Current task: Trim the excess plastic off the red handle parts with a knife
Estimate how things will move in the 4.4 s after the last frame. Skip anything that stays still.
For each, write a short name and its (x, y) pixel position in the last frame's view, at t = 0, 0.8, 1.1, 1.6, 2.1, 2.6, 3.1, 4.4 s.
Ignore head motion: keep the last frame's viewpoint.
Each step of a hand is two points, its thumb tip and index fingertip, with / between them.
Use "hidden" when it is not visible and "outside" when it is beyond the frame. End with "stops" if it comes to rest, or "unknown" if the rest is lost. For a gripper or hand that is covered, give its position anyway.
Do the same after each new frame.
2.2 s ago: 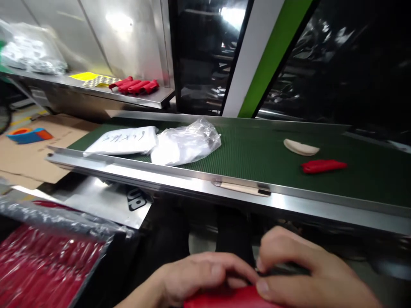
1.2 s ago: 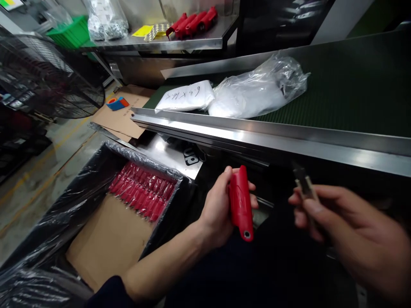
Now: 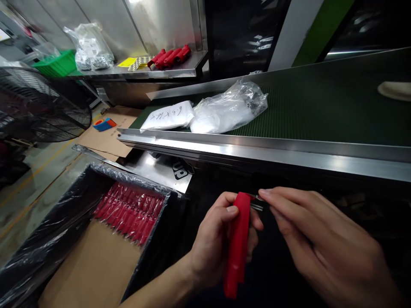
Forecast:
red plastic handle part: (238, 244) (237, 247) (233, 236) (228, 218) (225, 210) (230, 222) (240, 242) (240, 254)
trimming knife with cream handle: (262, 198) (261, 204) (253, 218) (244, 239) (245, 240) (272, 228) (293, 213) (308, 224)
left hand: (235, 205)/(244, 207) (233, 207)/(243, 211) (230, 198)/(238, 202) (226, 186)/(231, 190) (222, 179)/(228, 184) (251, 200)/(238, 193) (278, 236)/(256, 220) (270, 242)/(274, 236)
right hand: (280, 217)/(260, 198) (279, 223)/(261, 205) (276, 232)/(253, 216) (271, 258)/(242, 246) (279, 262)/(250, 247) (297, 250)/(277, 233) (290, 228)/(270, 208) (293, 232)/(275, 212)

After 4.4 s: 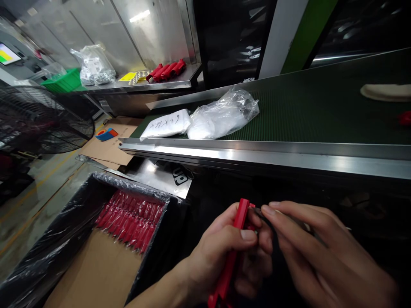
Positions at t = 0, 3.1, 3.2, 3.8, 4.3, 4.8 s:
red plastic handle part: (231, 252) (399, 119) (327, 182) (248, 254) (242, 258) (243, 259)
trimming knife with cream handle: (292, 221) hidden hidden (265, 204) (260, 209) (262, 210)
left hand: (257, 240)/(263, 235) outside (356, 176)/(347, 149) (252, 231)/(253, 214) (241, 231)/(248, 217) (244, 232)/(251, 217)

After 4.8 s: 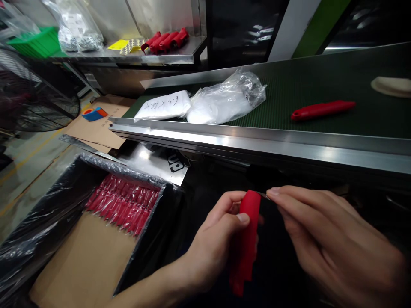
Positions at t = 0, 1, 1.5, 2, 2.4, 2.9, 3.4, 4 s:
red plastic handle part: (245, 242) (241, 224) (241, 205) (245, 207) (254, 233) (252, 226) (265, 231) (254, 238)
trimming knife with cream handle: (266, 196) (257, 216) (253, 234) (282, 217) (311, 201) (279, 197) (298, 181) (284, 205)
left hand: (247, 217)/(253, 203) (243, 202)/(249, 190) (244, 184)/(248, 173) (247, 183)/(250, 174) (290, 246)/(268, 217) (287, 227)/(264, 204) (303, 256)/(273, 223) (280, 230)/(274, 215)
right hand: (289, 215)/(270, 199) (283, 236)/(259, 219) (284, 256)/(254, 239) unknown

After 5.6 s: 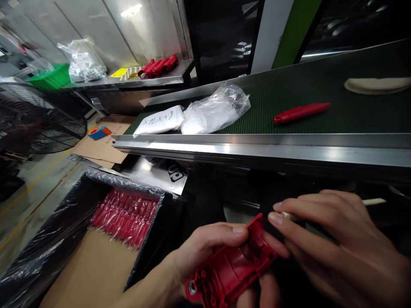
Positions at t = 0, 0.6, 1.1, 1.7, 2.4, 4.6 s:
red plastic handle part: (231, 267) (233, 250) (238, 240) (221, 187) (215, 187) (187, 201)
trimming knife with cream handle: hidden (315, 230) (349, 223) (241, 219) (232, 215) (264, 149)
left hand: (247, 234)/(284, 260) (235, 207)/(277, 264) (240, 199)/(264, 204) (211, 162)/(228, 158) (204, 162)/(220, 160) (188, 189)/(193, 186)

